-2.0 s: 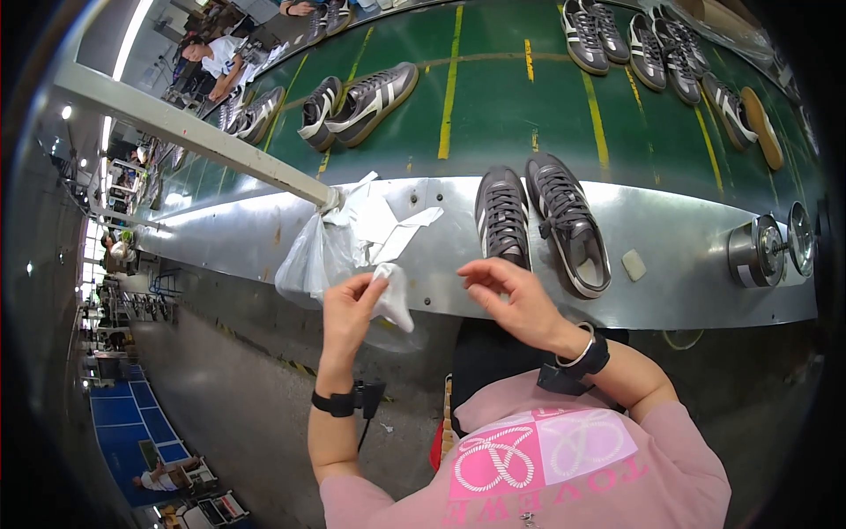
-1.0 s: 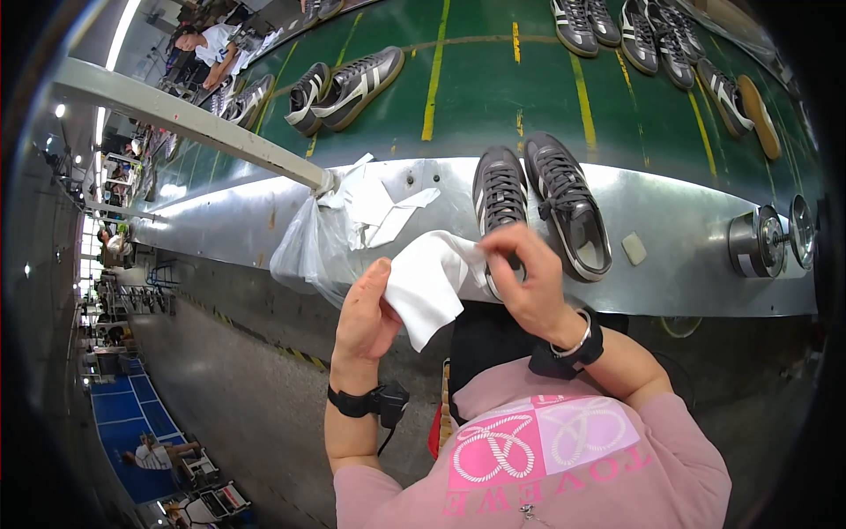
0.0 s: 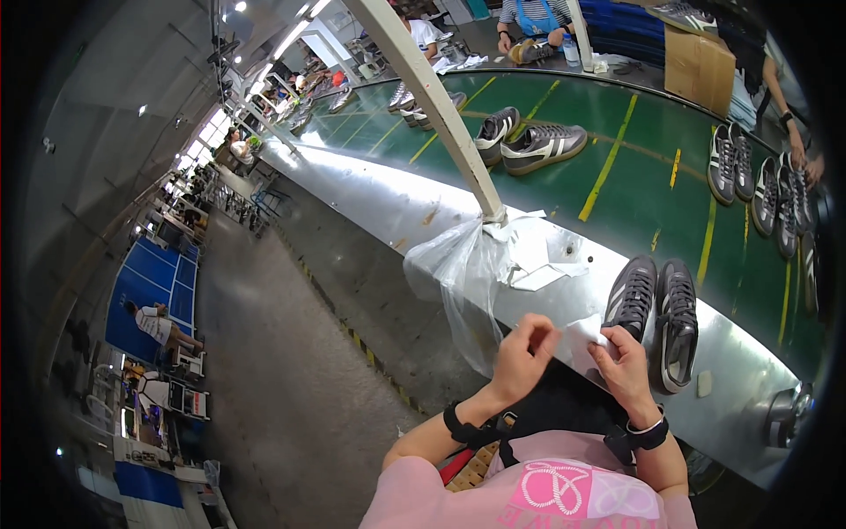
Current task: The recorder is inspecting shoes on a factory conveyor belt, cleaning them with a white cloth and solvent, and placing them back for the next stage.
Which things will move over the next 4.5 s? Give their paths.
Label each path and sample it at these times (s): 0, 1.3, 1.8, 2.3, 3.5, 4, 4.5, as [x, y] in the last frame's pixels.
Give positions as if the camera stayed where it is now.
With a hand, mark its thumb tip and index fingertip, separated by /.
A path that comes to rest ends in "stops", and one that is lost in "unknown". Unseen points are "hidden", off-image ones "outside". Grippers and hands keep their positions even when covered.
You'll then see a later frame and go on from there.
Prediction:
white cleaning cloth: [583, 341] [595, 359] [620, 357] [638, 359] [645, 339] [630, 330] [636, 332]
left hand: [555, 333]/[550, 328] [588, 350]/[590, 336] [607, 345]/[608, 333] [630, 335]/[634, 329] [632, 328]/[643, 319] [620, 307]/[636, 298] [627, 311]/[640, 298]
right hand: [592, 348]/[594, 340] [601, 347]/[597, 334] [630, 345]/[631, 322] [659, 345]/[658, 321] [683, 330]/[677, 314] [656, 362]/[669, 337] [655, 343]/[647, 338]

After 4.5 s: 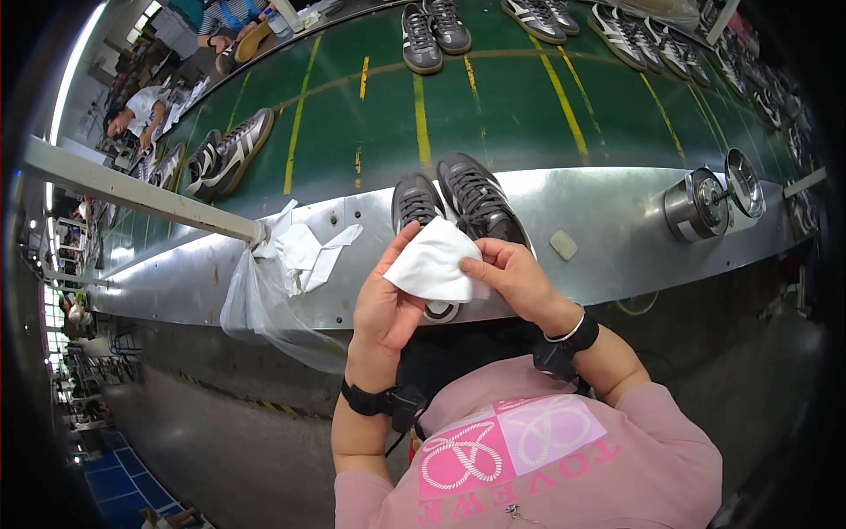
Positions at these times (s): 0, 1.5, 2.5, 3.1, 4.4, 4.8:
white cleaning cloth: [434, 263] [449, 262] [458, 285] [485, 270] [742, 193] [737, 191]
gray sneaker with white stripes: [481, 206] [481, 206] [481, 206] [481, 206] [492, 225] [493, 228]
left hand: [407, 252]/[416, 226] [441, 272]/[428, 257] [446, 282]/[448, 268] [477, 271]/[469, 262] [465, 168]/[457, 156] [480, 160]/[462, 161]
right hand: [460, 263]/[452, 259] [454, 262]/[445, 242] [462, 282]/[449, 266] [485, 293]/[482, 261] [748, 203]/[744, 192] [744, 200]/[740, 191]

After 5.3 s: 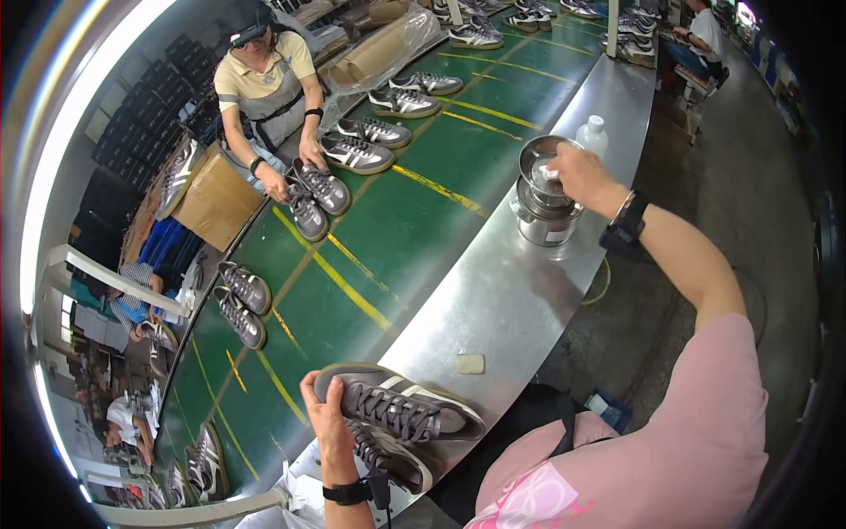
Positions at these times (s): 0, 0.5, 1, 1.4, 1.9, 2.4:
gray sneaker with white stripes: [397, 405] [354, 381] [367, 370] [389, 367] [381, 367] [376, 376]
left hand: [334, 379]/[319, 371] [311, 358]/[283, 356] [335, 342]/[299, 341] [366, 332]/[324, 331] [364, 334]/[319, 336] [355, 341]/[307, 350]
right hand: [562, 174]/[553, 171] [566, 160]/[557, 156] [447, 383]/[433, 381] [464, 381]/[457, 383] [450, 378]/[444, 373] [450, 351]/[449, 351]

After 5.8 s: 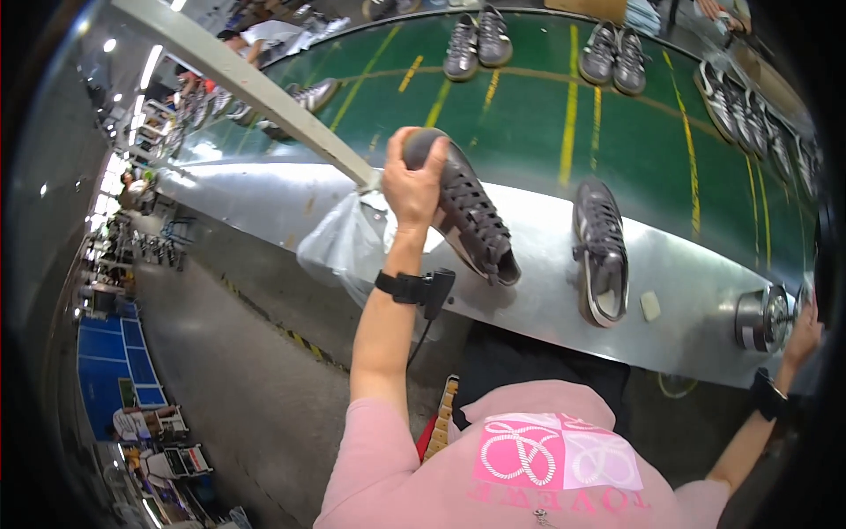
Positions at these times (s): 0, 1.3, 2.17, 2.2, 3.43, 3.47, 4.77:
gray sneaker with white stripes: [463, 209] [472, 237] [468, 227] [468, 226] [487, 227] [488, 228] [525, 248]
left hand: [444, 141]/[419, 131] [525, 171]/[487, 136] [497, 166]/[461, 140] [492, 166]/[456, 142] [533, 174]/[500, 137] [531, 174]/[498, 137] [507, 267]/[506, 249]
right hand: [804, 297]/[807, 282] [524, 297]/[512, 285] [528, 293]/[517, 279] [523, 292]/[513, 276] [509, 280]/[501, 266] [511, 283]/[503, 270] [806, 313]/[809, 305]

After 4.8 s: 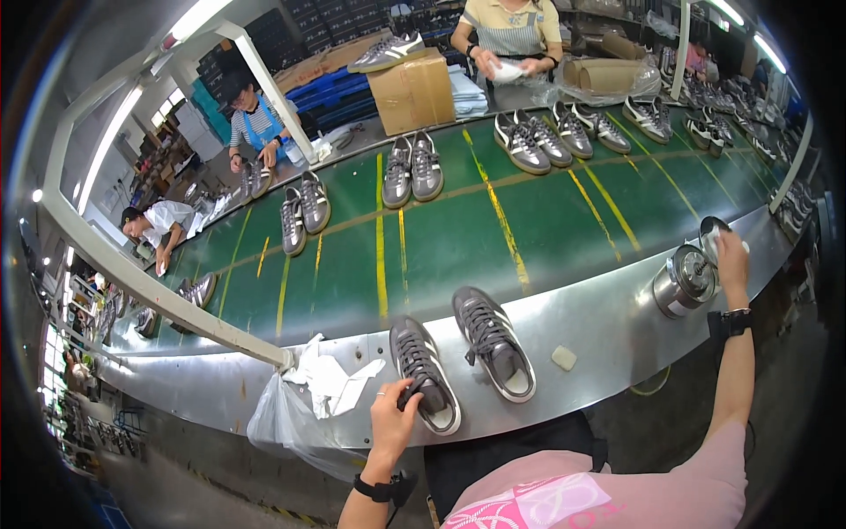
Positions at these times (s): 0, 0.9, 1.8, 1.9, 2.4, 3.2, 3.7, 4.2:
white cleaning cloth: [714, 243] [733, 240] stops
gray sneaker with white stripes: [494, 344] [499, 342] [502, 341] [504, 340] [513, 341] [452, 311] [355, 203] [354, 207]
gray sneaker with white stripes: [424, 374] [430, 373] [434, 372] [434, 370] [466, 357] [407, 320] [316, 205] [319, 220]
left hand: [417, 395]/[409, 382] [469, 423]/[446, 398] [476, 433]/[462, 416] [479, 429]/[465, 412] [513, 422]/[502, 396] [438, 345]/[423, 322] [351, 220]/[345, 220] [421, 227]/[414, 221]
right hand: [722, 238]/[721, 230] [513, 351]/[492, 331] [519, 391]/[520, 370] [515, 393]/[520, 373] [548, 370]/[540, 359] [565, 366]/[560, 347] [573, 368]/[566, 354] [581, 371]/[574, 359]

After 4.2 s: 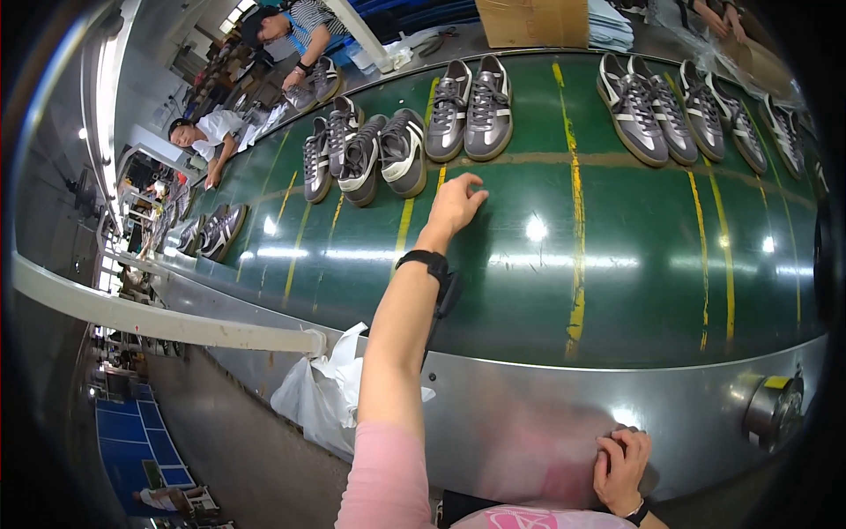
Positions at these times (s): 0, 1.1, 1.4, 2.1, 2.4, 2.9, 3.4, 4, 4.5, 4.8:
gray sneaker with white stripes: [448, 112] [447, 113] [463, 87] [594, 435] [604, 440] [605, 442] [602, 446] [606, 443] [607, 431] [579, 393]
gray sneaker with white stripes: [489, 108] [499, 97] [522, 90] [539, 453] [551, 460] [550, 446] [550, 434] [549, 440] [558, 472] [558, 472]
left hand: [486, 196]/[479, 183] [505, 106]/[489, 78] [503, 121]/[505, 93] [515, 487]/[537, 489] [539, 492]/[542, 485] [559, 523]/[562, 496] [554, 511]/[570, 486] [538, 514]/[564, 501] [571, 392]/[574, 366] [585, 333]/[558, 317]
right hand: [603, 457]/[603, 444] [624, 444]/[619, 444] [627, 452]/[624, 445] [638, 444]/[638, 434] [649, 447]/[646, 441] [621, 448]/[626, 434] [603, 454]/[612, 441] [617, 479]/[621, 465] [620, 488]/[625, 476] unknown

